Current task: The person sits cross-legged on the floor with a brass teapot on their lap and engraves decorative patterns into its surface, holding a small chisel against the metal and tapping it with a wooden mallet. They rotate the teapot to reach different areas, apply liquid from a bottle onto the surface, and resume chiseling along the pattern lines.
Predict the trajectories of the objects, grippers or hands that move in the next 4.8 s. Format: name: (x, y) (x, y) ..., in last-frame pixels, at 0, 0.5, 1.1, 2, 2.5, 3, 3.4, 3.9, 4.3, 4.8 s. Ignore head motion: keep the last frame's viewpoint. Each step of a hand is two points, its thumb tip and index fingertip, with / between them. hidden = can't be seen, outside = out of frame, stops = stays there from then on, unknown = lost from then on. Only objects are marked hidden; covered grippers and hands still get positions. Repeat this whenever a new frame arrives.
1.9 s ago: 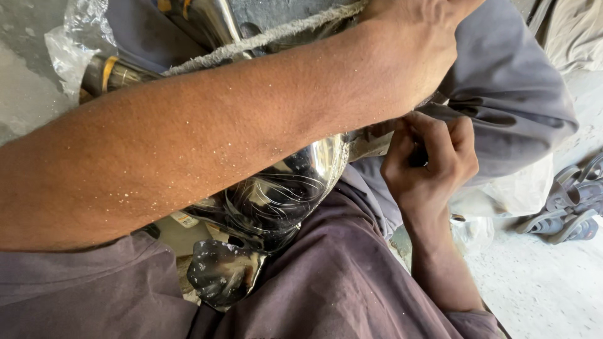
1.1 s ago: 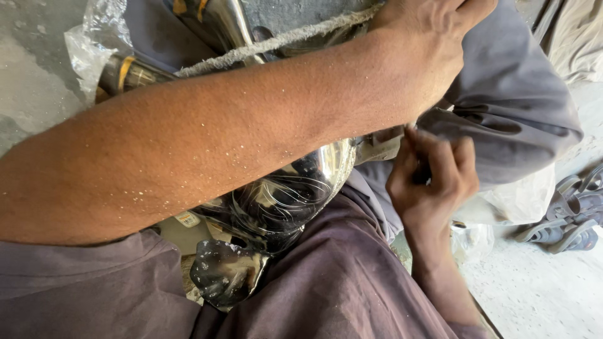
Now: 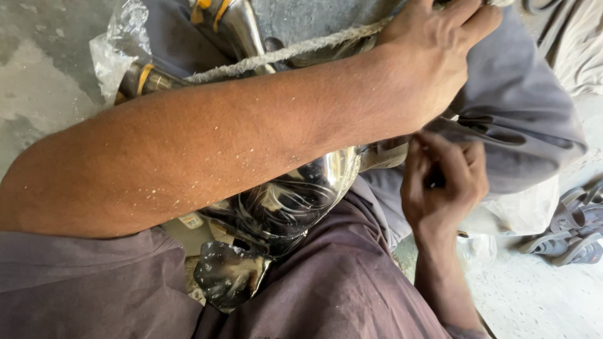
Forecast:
small wooden-handled chisel: (433, 173) (411, 192) (412, 179) (414, 184) (419, 170) (418, 180) (416, 183) (426, 161) (427, 167) (420, 187)
left hand: (422, 97)/(427, 59) (385, 112)/(417, 60) (404, 107)/(415, 73) (423, 90)/(417, 64) (415, 99)/(420, 68) (424, 88)/(421, 67) (424, 85)/(424, 58) (419, 96)/(428, 63) (419, 85)/(423, 56) (428, 92)/(434, 61)
right hand: (412, 147)/(425, 139) (402, 173)/(413, 159) (405, 149)/(409, 143) (410, 148)/(409, 143) (410, 141)/(410, 136) (413, 145)/(413, 142) (413, 148)/(415, 142) (414, 142)/(415, 135) (419, 145)/(418, 139) (417, 149)/(417, 143)

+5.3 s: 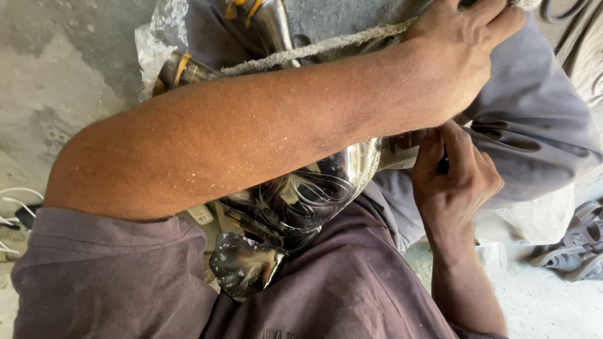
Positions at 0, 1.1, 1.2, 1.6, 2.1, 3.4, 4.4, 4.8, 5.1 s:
shiny brass animal-shaped teapot: (294, 166) (294, 166) (294, 166) (294, 166) (294, 166) (294, 166) (294, 166) (284, 140) (331, 153)
small wooden-handled chisel: (443, 163) (423, 195) (423, 200) (432, 171) (430, 189) (439, 175) (452, 203) (434, 194) (452, 183)
left hand: (428, 97)/(443, 65) (407, 115)/(435, 64) (410, 116)/(434, 65) (415, 101)/(427, 66) (436, 96)/(445, 63) (440, 91)/(448, 61) (447, 136)/(490, 114) (184, 209)/(202, 200) (341, 233)/(342, 224)
right hand: (433, 134)/(436, 124) (417, 175)/(424, 163) (421, 174)/(424, 164) (426, 146)/(430, 137) (429, 148)/(431, 145) (434, 143)/(434, 136) (463, 191)/(476, 167) (463, 191)/(490, 177) (521, 197)/(510, 197)

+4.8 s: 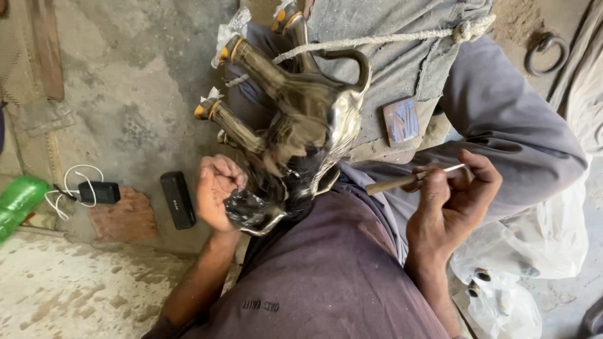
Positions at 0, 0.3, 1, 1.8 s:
shiny brass animal-shaped teapot: (300, 132) (332, 131) (334, 137) (334, 137)
small wooden-handled chisel: (416, 177) (434, 172) (261, 168) (314, 154)
left hand: (214, 170)/(229, 168) (334, 201)/(337, 200) (241, 164)/(254, 154) (334, 161)/(322, 141)
right hand: (439, 172)/(462, 163) (490, 181)/(484, 185) (507, 189)/(506, 196) (527, 251)/(548, 250)

